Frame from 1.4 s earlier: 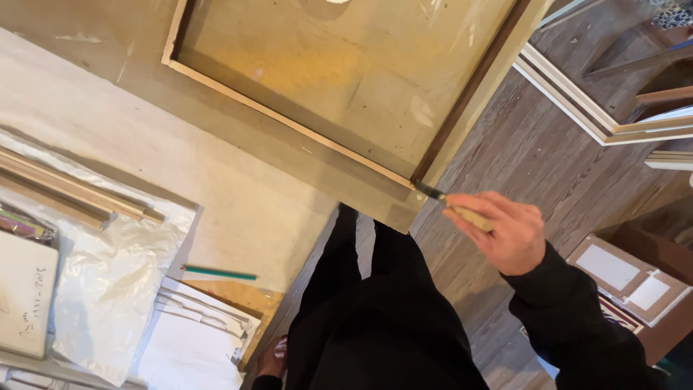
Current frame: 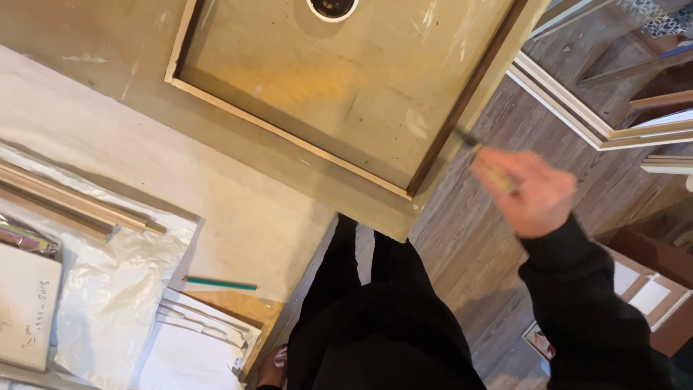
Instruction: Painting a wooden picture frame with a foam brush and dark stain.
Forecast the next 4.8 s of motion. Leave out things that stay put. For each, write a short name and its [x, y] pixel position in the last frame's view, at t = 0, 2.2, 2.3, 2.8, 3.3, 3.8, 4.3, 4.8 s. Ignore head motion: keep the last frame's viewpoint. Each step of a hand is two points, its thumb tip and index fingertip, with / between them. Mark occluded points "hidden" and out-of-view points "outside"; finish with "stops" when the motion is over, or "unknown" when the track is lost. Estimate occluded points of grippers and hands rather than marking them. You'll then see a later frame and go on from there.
foam brush with wooden handle: [483, 163] outside outside [350, 110] [379, 226] [375, 251] stops
right hand: [477, 165]/[485, 155] outside outside [347, 99]/[341, 95] [370, 225]/[367, 219] [373, 259]/[371, 251] [372, 263]/[370, 256] [370, 257]/[369, 253]

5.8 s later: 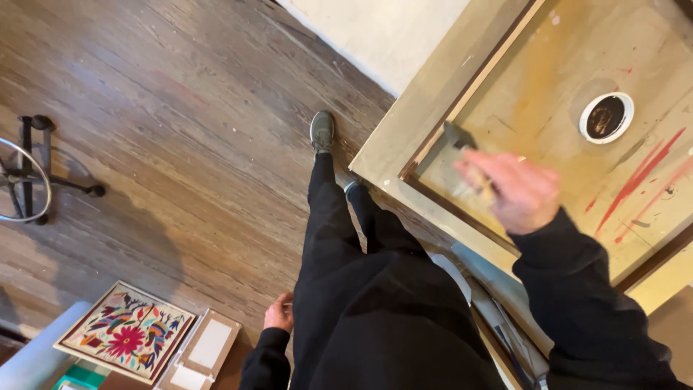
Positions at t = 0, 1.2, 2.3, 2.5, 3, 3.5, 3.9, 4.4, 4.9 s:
foam brush with wooden handle: [472, 163] [480, 147] [412, 224] [423, 216] [408, 232] [417, 223] [483, 195] [471, 163] [472, 181]
left hand: [292, 304]/[293, 293] [290, 303]/[291, 292] [276, 294]/[276, 282] [252, 286]/[256, 272] [222, 265]/[225, 252] [213, 261]/[220, 248] [223, 259]/[229, 248] [255, 281]/[255, 268] [269, 289]/[268, 275]
right hand: [460, 176]/[462, 165] [460, 161]/[465, 152] [413, 233]/[419, 211] [416, 229]/[424, 206] [408, 244]/[419, 220] [409, 244]/[416, 221] [470, 207]/[473, 200] [484, 172]/[478, 158] [464, 186]/[472, 162]

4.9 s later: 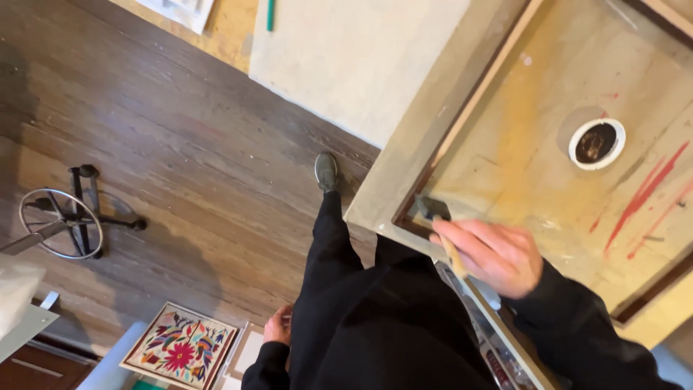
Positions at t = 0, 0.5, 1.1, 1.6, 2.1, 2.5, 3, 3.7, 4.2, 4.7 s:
foam brush with wooden handle: [443, 235] [445, 217] [486, 155] [473, 161] [442, 214] outside outside [541, 18] outside [536, 5]
left hand: [294, 314]/[292, 301] [296, 313]/[296, 299] [302, 312]/[299, 301] [291, 303]/[294, 289] [286, 279]/[286, 271] [289, 287]/[288, 277] [283, 280]/[282, 267] [265, 250]/[266, 244] [268, 252]/[269, 244] [272, 257]/[274, 247]
right hand: [437, 238]/[439, 217] [444, 227]/[444, 209] [485, 161]/[479, 153] [475, 170]/[468, 152] [455, 216]/[443, 197] [561, 13]/[561, 11] outside [550, 36]/[539, 16] [545, 6]/outside [515, 23]/[520, 10]

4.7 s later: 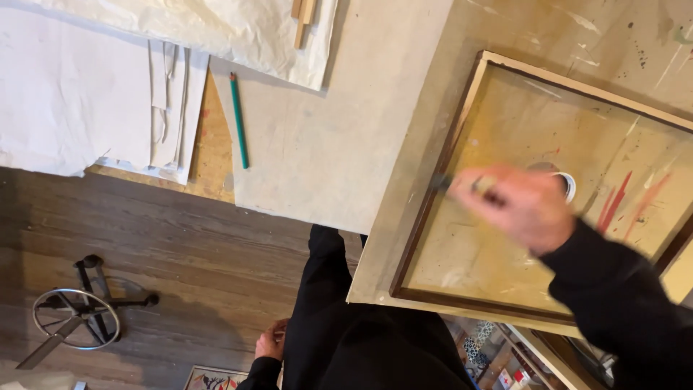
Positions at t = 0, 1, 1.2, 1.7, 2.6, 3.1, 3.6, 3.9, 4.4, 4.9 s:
foam brush with wooden handle: [469, 186] [586, 80] [558, 98] [515, 107] [578, 28] [534, 85] [561, 43] [504, 165] [597, 22] outside
right hand: [455, 201]/[457, 190] [585, 84]/[580, 73] [554, 107]/[547, 97] [523, 113]/[546, 114] [574, 41]/[575, 44] [528, 94]/[536, 73] [552, 62]/[563, 38] [506, 170]/[499, 150] [601, 8]/[595, 15] outside

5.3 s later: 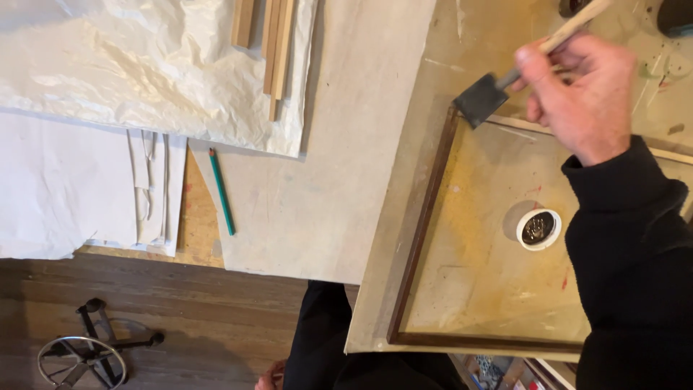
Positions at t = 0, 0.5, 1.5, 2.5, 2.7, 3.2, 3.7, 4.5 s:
foam brush with wooden handle: [525, 65] [622, 194] [570, 247] [523, 232] [531, 234] [566, 252] [498, 117] [459, 99]
left hand: [280, 367]/[286, 356] [268, 352]/[266, 345] [239, 345]/[241, 336] [484, 232]/[530, 171] [484, 230]/[531, 176] [476, 236]/[521, 175] [383, 36]/outside [382, 40]/outside
right hand: [530, 50]/[525, 58] [629, 190]/[621, 192] [563, 245]/[572, 243] [517, 234]/[527, 222] [522, 240]/[530, 226] [570, 258]/[564, 250] [506, 114]/[495, 118] [461, 97]/[462, 95]

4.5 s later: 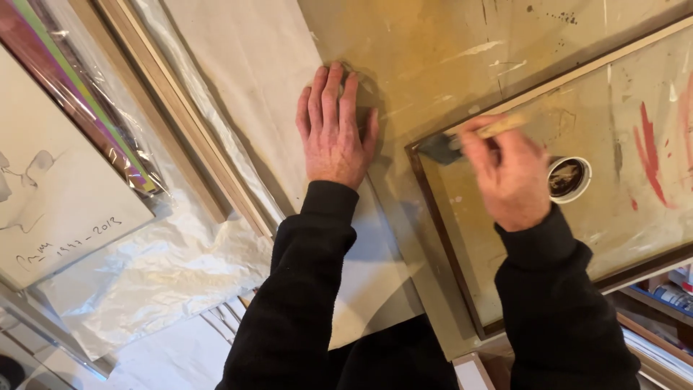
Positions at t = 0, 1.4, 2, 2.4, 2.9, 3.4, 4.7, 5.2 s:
foam brush with wooden handle: [472, 136] [482, 175] [480, 181] [640, 106] outside outside outside outside
left hand: [373, 111]/[353, 74] [386, 112]/[369, 76] [388, 110]/[374, 71] [388, 112]/[373, 74] [386, 106]/[375, 70] [387, 95]/[373, 59] [384, 88]/[373, 48] [389, 85]/[377, 43]
right hand: [473, 135]/[474, 130] [487, 182]/[494, 157] [493, 176]/[492, 159] [631, 109]/[645, 101] outside outside outside outside

